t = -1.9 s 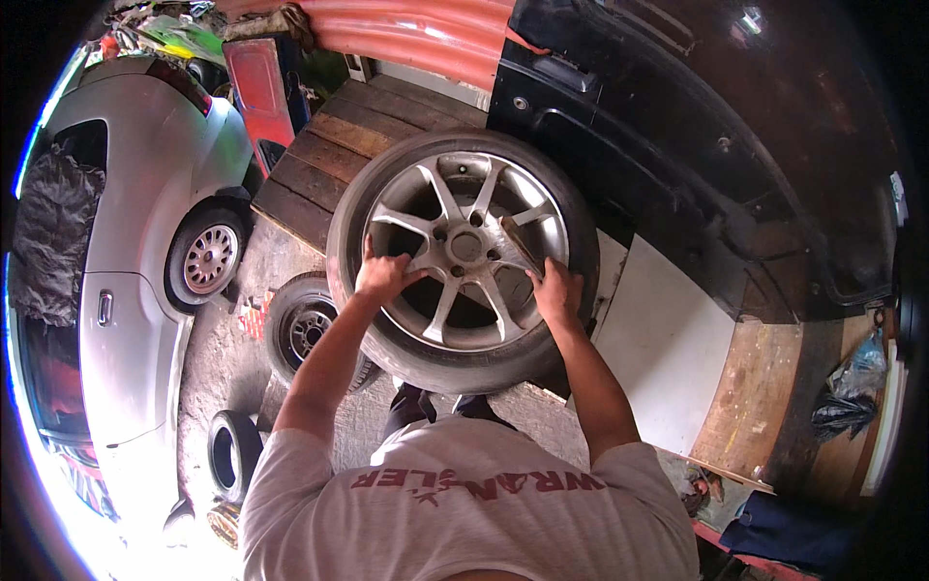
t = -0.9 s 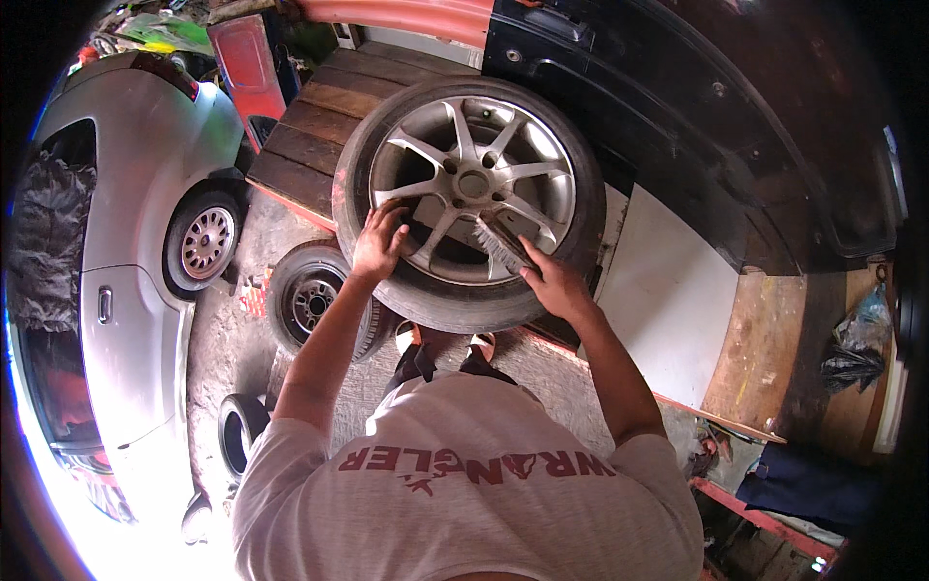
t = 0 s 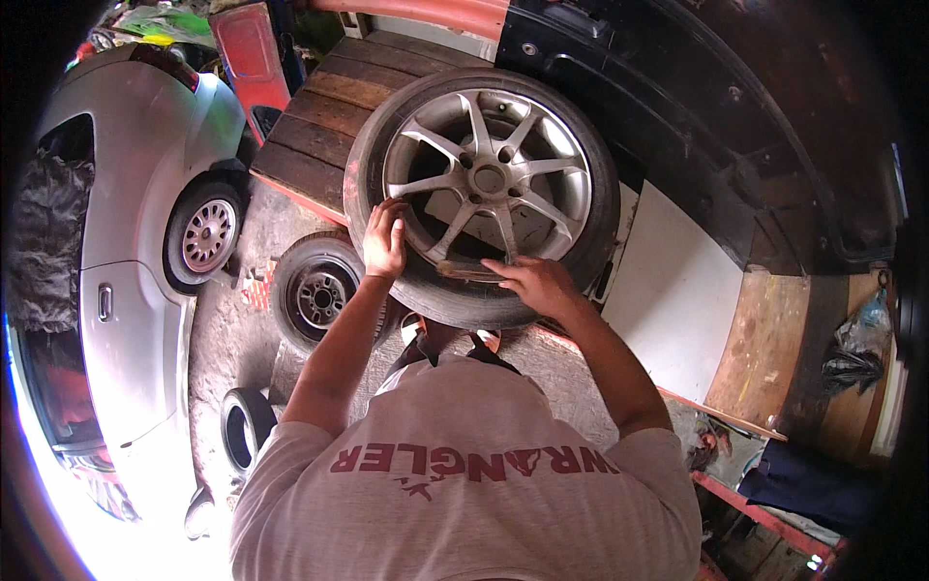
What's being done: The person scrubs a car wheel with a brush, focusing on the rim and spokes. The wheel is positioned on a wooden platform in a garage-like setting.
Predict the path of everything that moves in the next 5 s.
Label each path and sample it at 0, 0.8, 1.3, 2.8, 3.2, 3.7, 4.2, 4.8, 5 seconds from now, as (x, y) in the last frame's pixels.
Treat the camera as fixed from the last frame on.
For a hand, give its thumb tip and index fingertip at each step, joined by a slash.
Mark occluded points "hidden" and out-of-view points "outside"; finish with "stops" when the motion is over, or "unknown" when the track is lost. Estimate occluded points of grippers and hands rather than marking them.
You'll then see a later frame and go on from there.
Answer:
wooden-handled scrub brush: (473, 270) (469, 275) (484, 270) (483, 255) (486, 261) (488, 261) (490, 246) (524, 249) (514, 211)
right hand: (503, 287)/(484, 261) (502, 290)/(484, 264) (511, 294)/(500, 263) (478, 256)/(493, 270) (477, 258)/(489, 282) (515, 285)/(505, 257) (510, 267)/(512, 264) (550, 273)/(543, 238) (536, 242)/(535, 209)

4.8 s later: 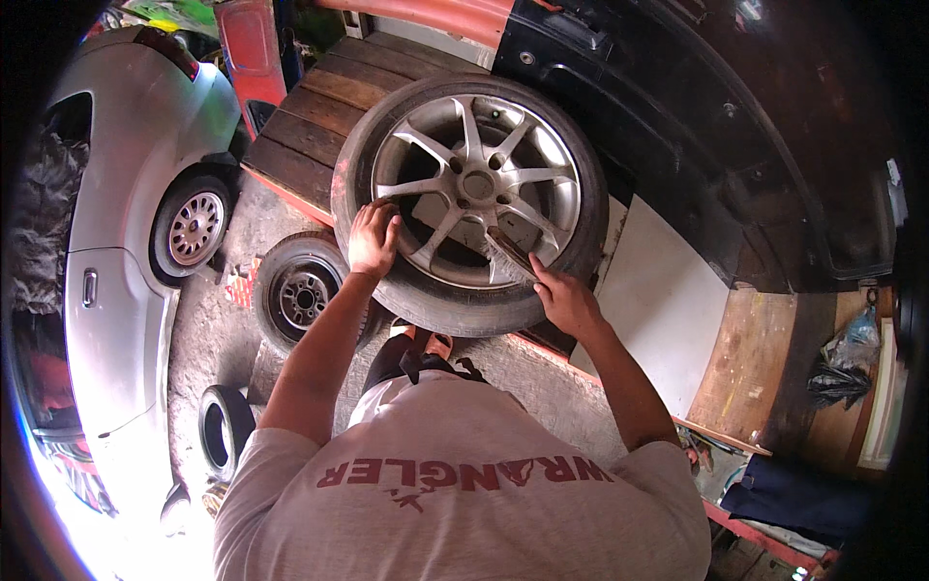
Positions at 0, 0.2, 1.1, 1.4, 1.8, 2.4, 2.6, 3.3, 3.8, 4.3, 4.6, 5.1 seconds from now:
wooden-handled scrub brush: (511, 257) (503, 219) (523, 264) (518, 230) (518, 251) (515, 252) (521, 257) (519, 251) (526, 263) (524, 268) (535, 264) (524, 278)
left hand: (398, 216)/(393, 207) (400, 216)/(396, 207) (396, 217)/(393, 209) (399, 216)/(395, 206) (404, 219)/(399, 209) (406, 221)/(401, 210) (404, 217)/(398, 204) (428, 224)/(404, 199) stops
right hand: (537, 283)/(530, 248) (523, 252)/(524, 219) (535, 289)/(538, 261) (524, 257)/(532, 238) (527, 269)/(529, 247) (530, 265)/(521, 249) (543, 271)/(529, 255) (548, 257)/(532, 249) (551, 281)/(539, 261) (551, 275)/(542, 256) (568, 262)/(558, 248) (554, 272)/(542, 258)

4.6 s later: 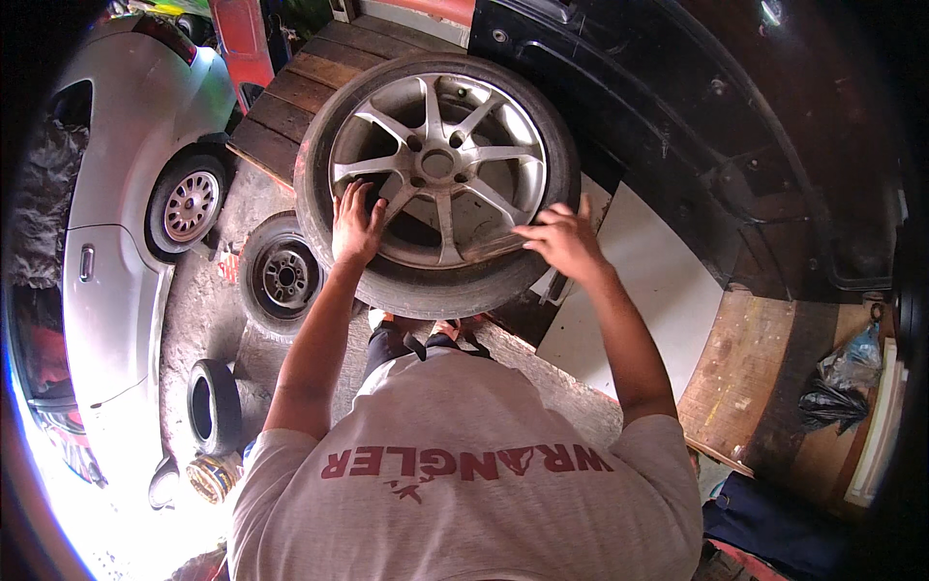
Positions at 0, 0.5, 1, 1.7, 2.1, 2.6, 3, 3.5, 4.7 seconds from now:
wooden-handled scrub brush: (492, 245) (481, 260) (474, 260) (500, 243) (472, 260) (478, 252) (473, 251) (475, 243) (465, 231)
right hand: (527, 244)/(517, 229) (513, 255)/(501, 240) (507, 254)/(494, 241) (534, 246)/(525, 229) (504, 260)/(493, 242) (507, 256)/(498, 239) (505, 253)/(494, 236) (501, 245)/(496, 228) (469, 239)/(481, 251)

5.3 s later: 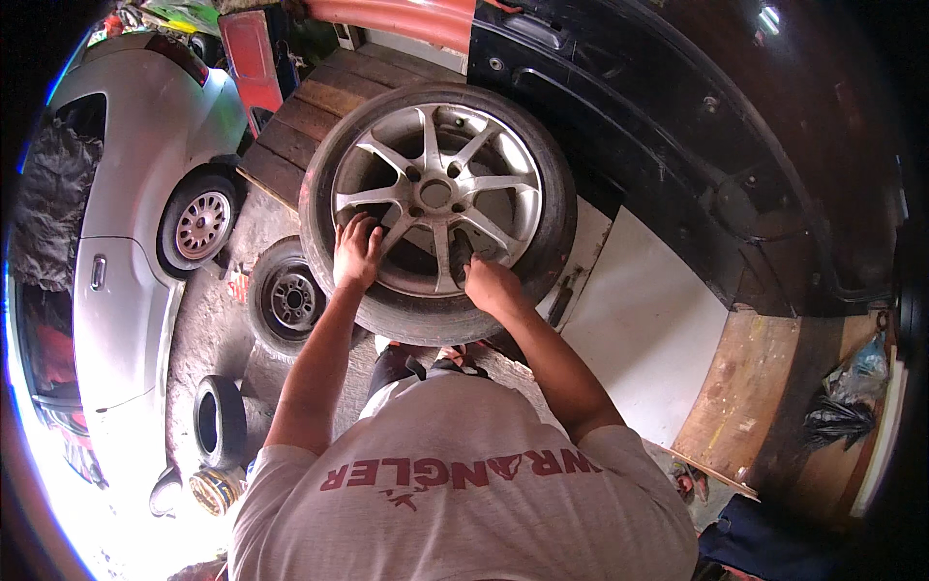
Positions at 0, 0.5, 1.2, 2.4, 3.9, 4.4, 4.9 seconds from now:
wooden-handled scrub brush: (463, 257) (466, 258) (466, 266) (487, 276) (474, 279) (465, 290) (443, 298)
right hand: (467, 268)/(477, 271) (471, 271)/(481, 277) (470, 274)/(481, 285) (484, 279)/(485, 272) (495, 290)/(491, 271) (490, 299)/(481, 280) (469, 308)/(459, 289)

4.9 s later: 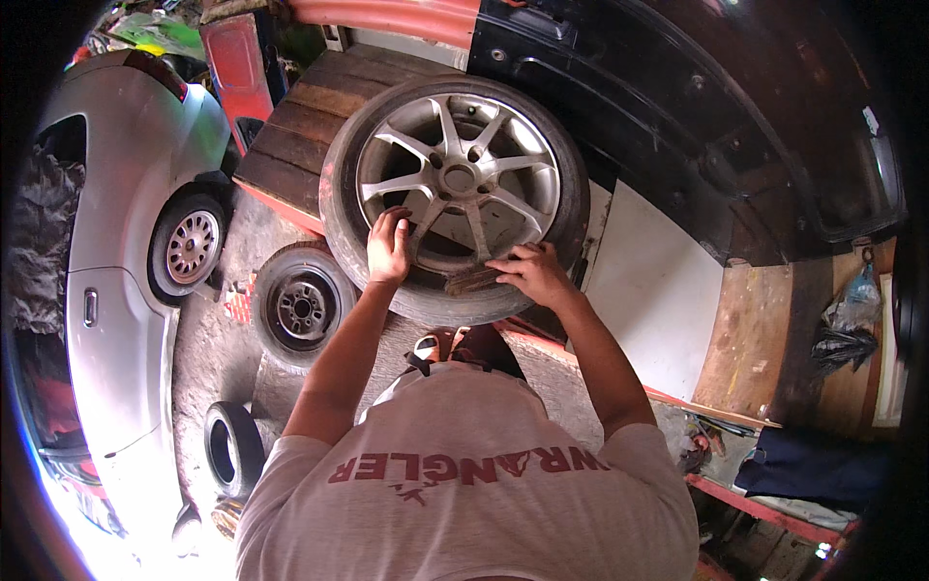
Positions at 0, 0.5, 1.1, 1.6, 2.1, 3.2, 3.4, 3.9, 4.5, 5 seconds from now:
wooden-handled scrub brush: (476, 277) (507, 257) (502, 240) (503, 238) (505, 233) (492, 200) (497, 173) (482, 166) (482, 166) (504, 195)
left hand: (402, 220)/(407, 212) (404, 218)/(407, 210) (407, 216)/(408, 210) (409, 218)/(409, 210) (410, 217)/(410, 210) (391, 208)/(386, 194) (380, 188)/(370, 170) (384, 195)/(372, 178) stops
right hand: (503, 283)/(491, 266) (527, 265)/(523, 248) (518, 241)/(518, 243) (506, 248)/(516, 255) (501, 239)/(508, 250) (508, 228)/(500, 199) (524, 196)/(506, 172) (511, 180)/(487, 164) (516, 188)/(492, 165) (518, 223)/(516, 192)

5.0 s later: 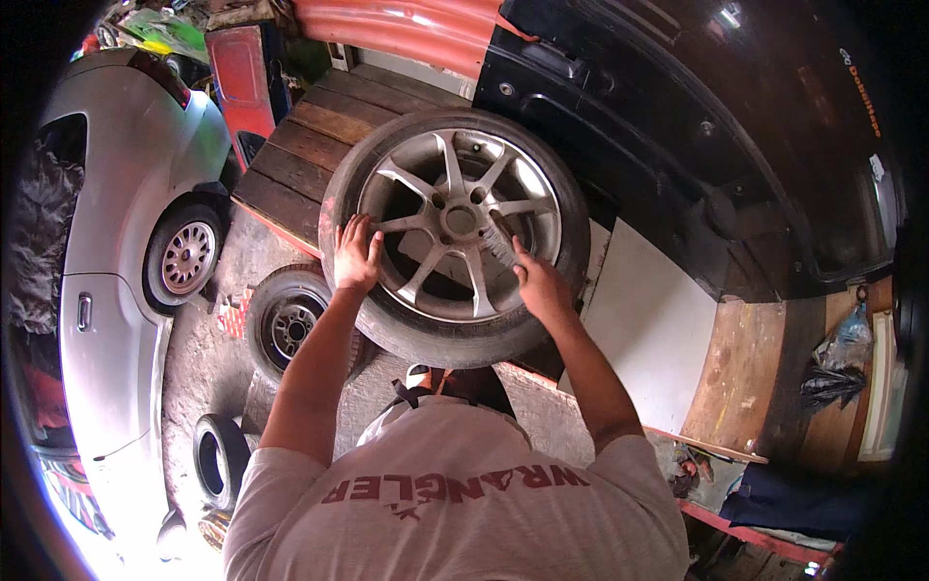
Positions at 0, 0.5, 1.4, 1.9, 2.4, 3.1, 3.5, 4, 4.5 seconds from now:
wooden-handled scrub brush: (504, 240) (500, 269) (511, 299) (518, 238) (508, 230) (507, 233) (503, 234) (496, 245) (501, 249)
left hand: (380, 233)/(369, 215) (377, 231)/(370, 213) (370, 229)/(362, 214) (379, 264)/(373, 247) (416, 266)/(406, 254) (436, 273)/(418, 264) (432, 271)/(414, 270) (421, 274)/(404, 271) (405, 257)/(392, 246)
right hand: (516, 268)/(516, 236) (510, 296)/(514, 271) (529, 310)/(522, 287) (526, 263)/(542, 257) (513, 263)/(534, 241) (515, 259)/(532, 241) (515, 260)/(531, 243) (506, 273)/(523, 258) (505, 275)/(522, 265)

